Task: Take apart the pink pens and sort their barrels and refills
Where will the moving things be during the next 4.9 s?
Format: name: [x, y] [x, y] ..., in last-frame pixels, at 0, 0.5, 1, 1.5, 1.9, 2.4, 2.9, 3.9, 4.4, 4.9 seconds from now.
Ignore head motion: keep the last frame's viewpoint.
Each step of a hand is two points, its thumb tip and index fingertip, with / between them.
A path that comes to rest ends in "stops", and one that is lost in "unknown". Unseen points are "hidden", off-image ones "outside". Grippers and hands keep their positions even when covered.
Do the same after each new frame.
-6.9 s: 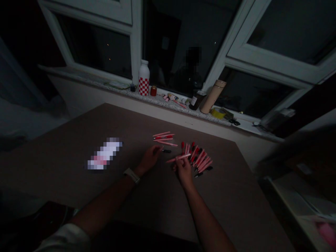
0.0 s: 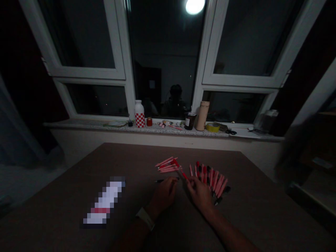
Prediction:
pink pen with red cap: [183, 176] [174, 174] [178, 171] [189, 183] [182, 187] [190, 182] [193, 183] [195, 185] stops
red ink refill: hidden hidden hidden hidden [172, 188] [173, 182] [176, 182] [175, 182] [168, 178] [168, 181]
left hand: [175, 184]/[179, 183] [176, 184]/[176, 182] [174, 183]/[174, 179] [176, 183]/[176, 184] [170, 181]/[170, 192] [168, 178]/[168, 189] [170, 181]/[170, 185] [170, 182]/[169, 180] [164, 175]/[162, 177] [166, 180]/[166, 179]
right hand: [188, 182]/[187, 181] [179, 188]/[177, 187] [180, 186]/[179, 182] [189, 178]/[187, 187] [184, 179]/[183, 187] [187, 178]/[185, 185] [188, 177]/[186, 184] [185, 181]/[181, 181] [192, 179]/[188, 180] [189, 180]/[188, 181]

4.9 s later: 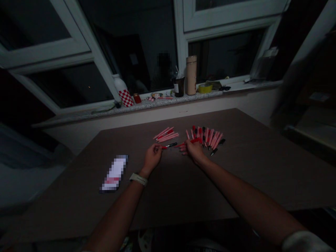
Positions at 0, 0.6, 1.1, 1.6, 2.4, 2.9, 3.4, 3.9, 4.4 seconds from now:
pink pen with red cap: [191, 142] [188, 143] [188, 143] [188, 143] [188, 143] [182, 148] [183, 148] [186, 144] [185, 143]
red ink refill: [164, 148] [170, 148] [171, 150] [174, 151] [173, 153] [173, 154] [173, 153] [170, 151] [168, 150]
left hand: [162, 147]/[162, 147] [167, 150]/[166, 148] [167, 151]/[168, 151] [168, 153]/[168, 153] [169, 154]/[169, 151] [173, 156]/[174, 155] [173, 156]/[174, 154] [169, 152]/[170, 150] [168, 152]/[169, 151]

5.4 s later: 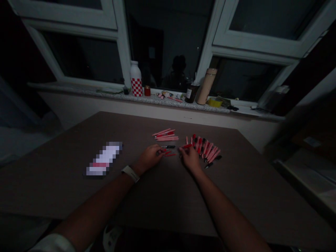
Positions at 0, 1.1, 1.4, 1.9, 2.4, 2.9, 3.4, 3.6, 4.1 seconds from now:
red ink refill: [165, 150] [166, 150] [166, 151] [168, 149] [168, 150] [169, 150] [170, 154] [173, 156] [171, 151]
left hand: [164, 154]/[165, 152] [164, 152]/[165, 152] [166, 151]/[167, 151] [168, 149]/[169, 150] [168, 149]/[168, 150] [169, 150]/[169, 151] [170, 155]/[171, 154] [170, 155]/[170, 155] [171, 152]/[170, 151]
right hand: [181, 148]/[182, 148] [181, 151]/[181, 147] [181, 151]/[181, 149] [181, 151]/[181, 146] [181, 151]/[180, 147] [181, 150]/[183, 145] [188, 144]/[190, 141] [190, 143]/[190, 141] [189, 144]/[187, 143]

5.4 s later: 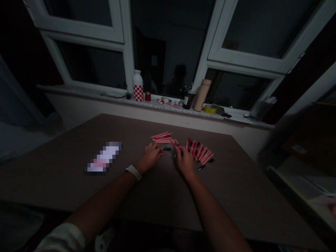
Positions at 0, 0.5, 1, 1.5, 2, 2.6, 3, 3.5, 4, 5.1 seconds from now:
red ink refill: hidden [160, 151] [160, 151] [160, 150] [160, 151] [160, 146] [165, 150] [168, 151] hidden [162, 150]
red ink refill: hidden hidden [172, 152] [170, 153] [169, 152] [186, 146] [176, 151] [187, 145] [187, 145] [173, 150]
left hand: [163, 154]/[162, 152] [161, 146]/[165, 145] [161, 143]/[160, 142] [162, 143]/[160, 140] [163, 144]/[161, 142] [165, 147]/[165, 145] [170, 151]/[169, 150] [172, 154]/[173, 153] [173, 154]/[174, 155] [163, 149]/[163, 149]
right hand: [177, 149]/[176, 149] [175, 149]/[175, 149] [170, 153]/[170, 154] [170, 154]/[169, 155] [170, 155]/[169, 154] [185, 147]/[186, 145] [172, 151]/[171, 150] [185, 144]/[183, 145] [188, 143]/[186, 144] [171, 151]/[168, 150]

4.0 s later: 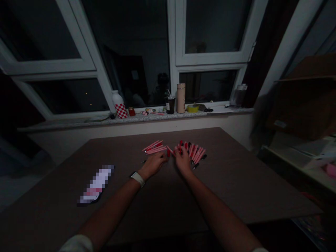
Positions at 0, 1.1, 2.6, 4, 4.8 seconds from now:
red ink refill: [177, 149] [164, 158] [163, 163] [168, 155] [170, 154]
left hand: [166, 162]/[168, 163] [154, 160]/[155, 159] [157, 164]/[156, 162] stops
right hand: [176, 148]/[175, 149] [161, 160]/[159, 159] [159, 164]/[159, 165] [166, 154]/[163, 161] [165, 155]/[163, 160]

